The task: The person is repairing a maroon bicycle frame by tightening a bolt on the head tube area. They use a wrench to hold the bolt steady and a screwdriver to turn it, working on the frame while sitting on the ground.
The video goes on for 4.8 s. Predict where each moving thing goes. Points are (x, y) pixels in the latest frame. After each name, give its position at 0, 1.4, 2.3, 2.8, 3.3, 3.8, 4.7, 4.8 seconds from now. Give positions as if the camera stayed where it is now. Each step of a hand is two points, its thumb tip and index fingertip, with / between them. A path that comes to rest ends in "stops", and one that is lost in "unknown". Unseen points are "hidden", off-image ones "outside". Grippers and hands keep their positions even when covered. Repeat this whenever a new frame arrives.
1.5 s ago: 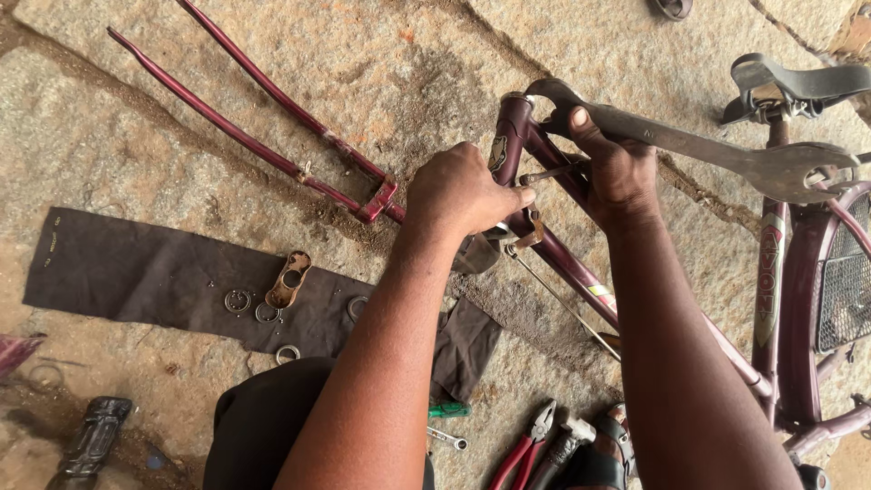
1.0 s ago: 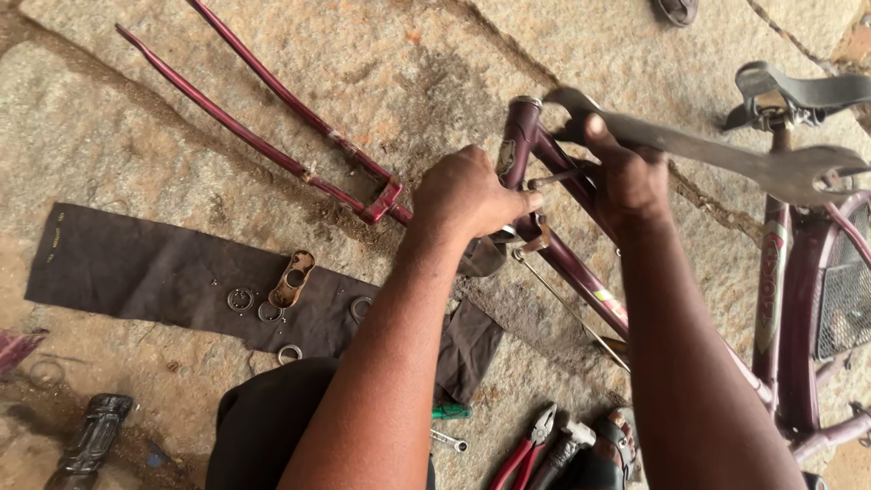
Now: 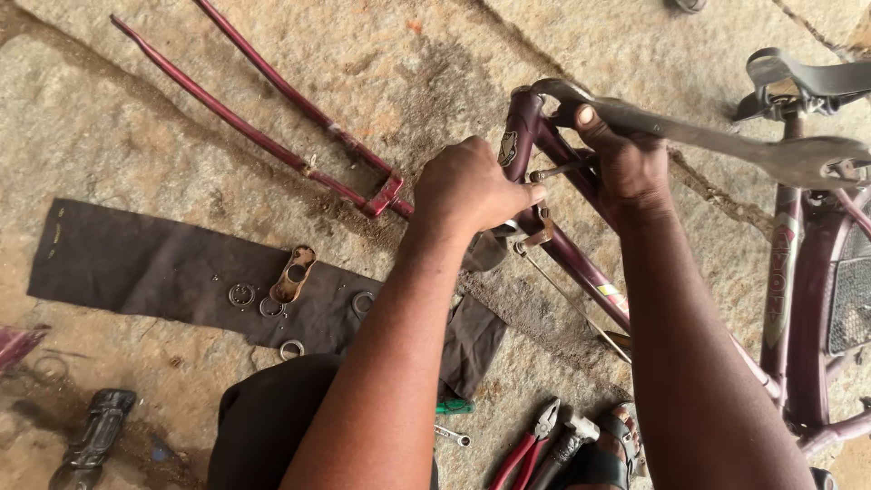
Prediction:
large flat steel wrench: (708, 137) (709, 118) (670, 70) (656, 54) (624, 59) (598, 57) (634, 77) (631, 74)
dirty grey-brown rag: (485, 252) (520, 74) (525, 59) (525, 58) (523, 60) (520, 61) (514, 71) (526, 67)
left hand: (543, 193)/(486, 184) (503, 77)/(518, 113) (517, 75)/(524, 87) (520, 75)/(527, 90) (513, 78)/(525, 101) (513, 77)/(524, 102) (518, 77)/(520, 113) (517, 78)/(525, 106)
right hand: (582, 111)/(584, 111) (586, 107)/(582, 115) (582, 77)/(569, 83) (584, 65)/(570, 76) (568, 66)/(562, 93) (566, 63)/(568, 67) (585, 79)/(583, 77) (586, 77)/(579, 82)

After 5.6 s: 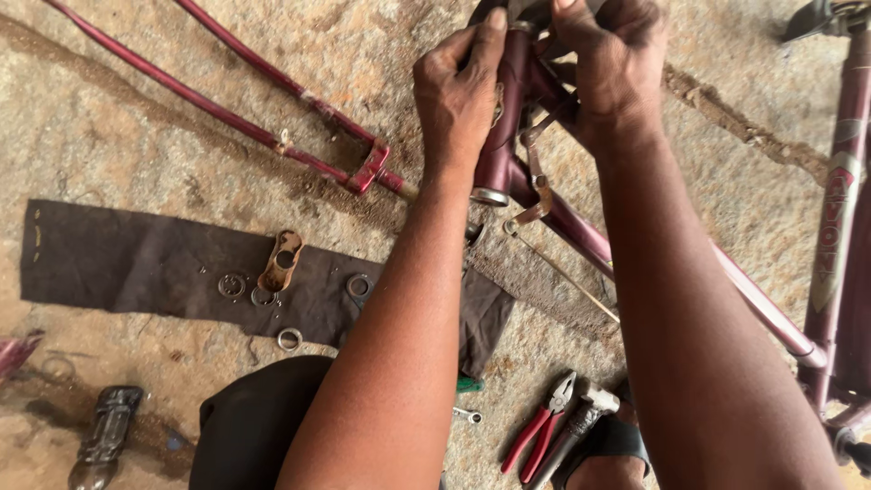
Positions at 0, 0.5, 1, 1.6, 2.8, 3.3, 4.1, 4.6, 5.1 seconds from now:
large flat steel wrench: (542, 11) (546, 6) (616, 3) (665, 15) (627, 48) (592, 155) (638, 280) stops
dirty grey-brown rag: (490, 10) (498, 6) (500, 7) (491, 17) (532, 26) (520, 15) (494, 65) (407, 186) (432, 147)
left hand: (500, 19)/(515, 47) (496, 10)/(511, 37) (495, 18)/(506, 46) (465, 2)/outside (528, 39)/(531, 33) (489, 35)/(507, 39) (508, 75)/(490, 114) (375, 200)/(380, 165) (422, 143)/(418, 147)
right hand: outside/(556, 7) outside/(575, 17) (580, 2)/(577, 11) (573, 29)/(573, 28) (608, 100)/(608, 116) (603, 126)/(611, 139) (641, 182)/(646, 171) (647, 316)/(679, 278) (481, 403)/(460, 376)

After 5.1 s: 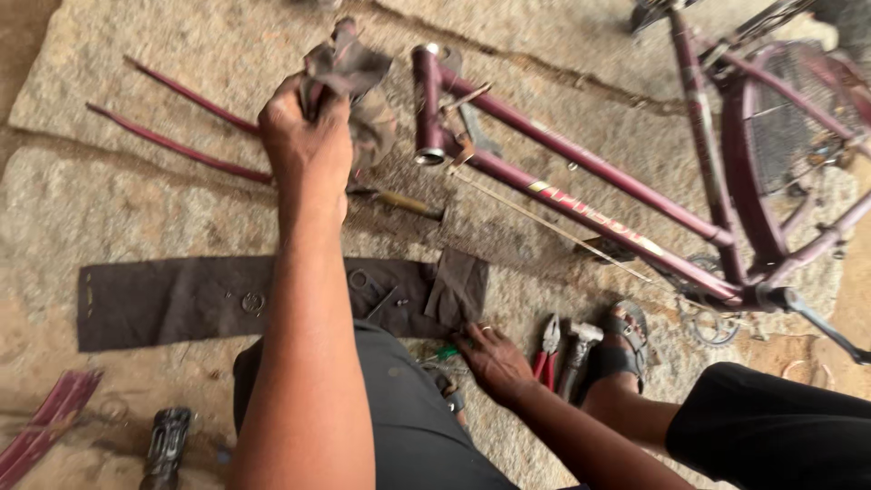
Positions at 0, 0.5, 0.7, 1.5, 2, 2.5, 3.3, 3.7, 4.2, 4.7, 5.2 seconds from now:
dirty grey-brown rag: (351, 88) (363, 84) (383, 115) (504, 180) (508, 196) (541, 209) (471, 149) (419, 112) (435, 132) (329, 66) (319, 85)
slim silver ring spanner: (452, 364) (452, 364) (442, 354) (507, 139) (507, 172) (589, 153) (534, 148) (479, 197) (484, 216) (472, 322) (455, 355)
left hand: (344, 86)/(343, 91) (356, 81)/(360, 85) (376, 107)/(380, 106) (523, 159)/(527, 173) (522, 170)/(513, 174) (534, 229)/(527, 215) (480, 117)/(499, 142) (440, 97)/(444, 97) (474, 131)/(462, 147) (371, 75)/(364, 103) (347, 74)/(348, 94)
right hand: (475, 351)/(450, 333) (482, 357)/(467, 351) (489, 348)/(477, 340) (535, 234)/(524, 232) (516, 251)/(505, 250) (630, 176)/(595, 168) (517, 239)/(504, 232) (498, 281)/(489, 268) (490, 282)/(488, 289) (514, 338)/(510, 343) (492, 335)/(472, 319)

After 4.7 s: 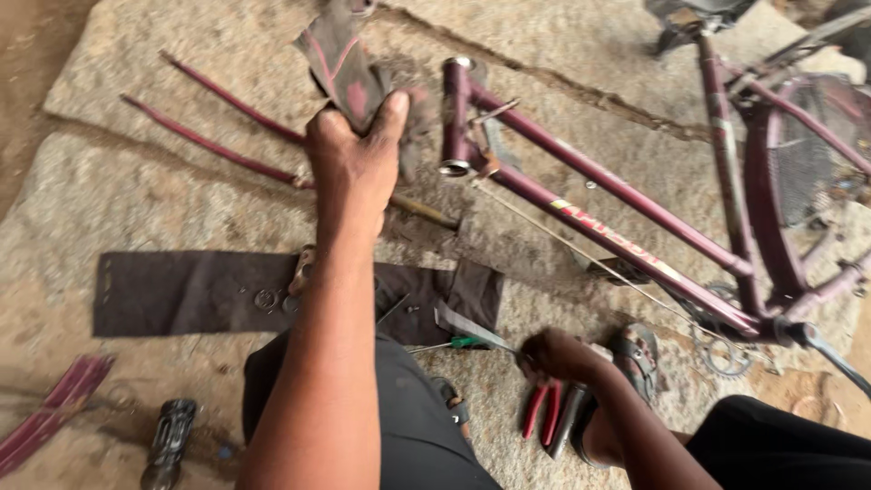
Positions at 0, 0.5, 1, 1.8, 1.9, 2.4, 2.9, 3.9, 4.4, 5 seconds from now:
dirty grey-brown rag: (361, 79) (349, 97) (356, 88) (410, 135) (415, 145) (414, 146) (416, 144) (424, 146) (413, 139) (417, 140)
slim silver ring spanner: (479, 333) (461, 366) (494, 373) stops
green-handled screwdriver: (455, 342) (455, 342) (482, 292) (623, 237) (604, 218) (563, 191) (611, 120) (640, 244) (628, 240) (616, 237)
left hand: (402, 90)/(391, 116) (377, 88)/(376, 106) (383, 83)/(380, 112) (434, 140)/(422, 141) (456, 148)/(428, 146) (463, 149)/(424, 151) (472, 158)/(431, 136) (462, 153)/(449, 162) (453, 138)/(447, 163) (454, 145)/(441, 175)
right hand: (521, 353)/(516, 358) (499, 348)/(479, 331) (501, 299)/(495, 283) (560, 198)/(554, 190) (539, 187)/(539, 179) (514, 184)/(516, 172) (506, 148)/(508, 143) (498, 164)/(497, 152) (490, 168)/(492, 161) (491, 168)/(492, 155)

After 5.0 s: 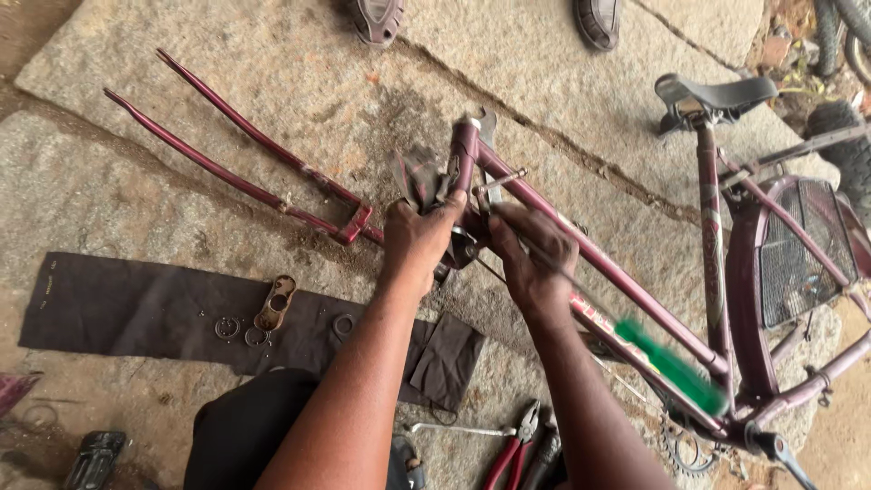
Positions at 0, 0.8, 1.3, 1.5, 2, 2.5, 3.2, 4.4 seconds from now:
green-handled screwdriver: (618, 327) (637, 339) (623, 319) (621, 336) (631, 340) (620, 320) (631, 333) (617, 359)
left hand: (460, 196)/(441, 222) (458, 195)/(437, 222) (457, 198)/(449, 219) (460, 196)/(450, 211) (460, 191)/(448, 216) (461, 197)/(449, 219) (462, 187)/(443, 206) (464, 188)/(445, 199)
right hand: (497, 229)/(499, 215) (510, 229)/(518, 216) (496, 230)/(502, 214) (499, 230)/(499, 217) (502, 223)/(510, 208) (500, 225)/(505, 210) (498, 217)/(506, 205) (500, 242)/(503, 234)

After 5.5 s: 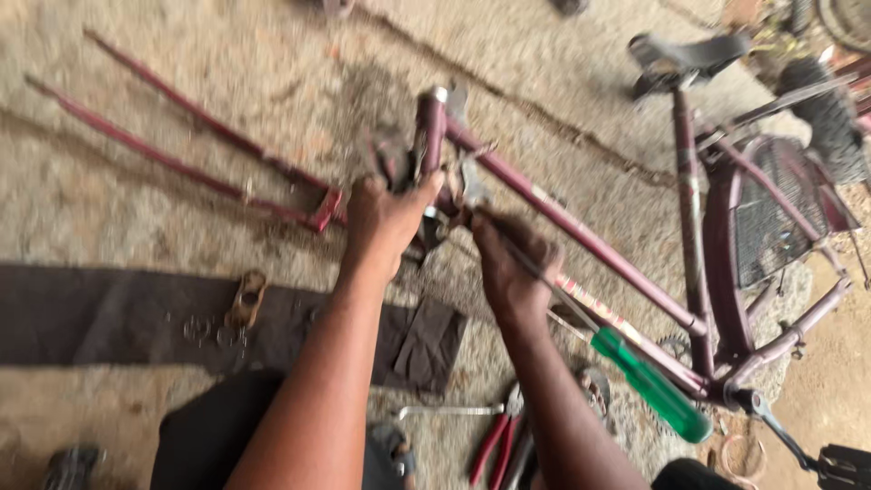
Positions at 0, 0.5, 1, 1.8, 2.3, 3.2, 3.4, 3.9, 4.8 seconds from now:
green-handled screwdriver: (596, 335) (608, 345) (619, 354) (610, 365) (613, 331) (635, 303) (635, 246) (612, 178) (621, 184)
right hand: (481, 237)/(485, 226) (486, 235)/(489, 223) (487, 231)/(491, 218) (477, 237)/(484, 239) (481, 233)/(486, 228) (486, 239)/(491, 226) (485, 221)/(495, 213) (502, 203)/(505, 200) (485, 210)/(491, 209)

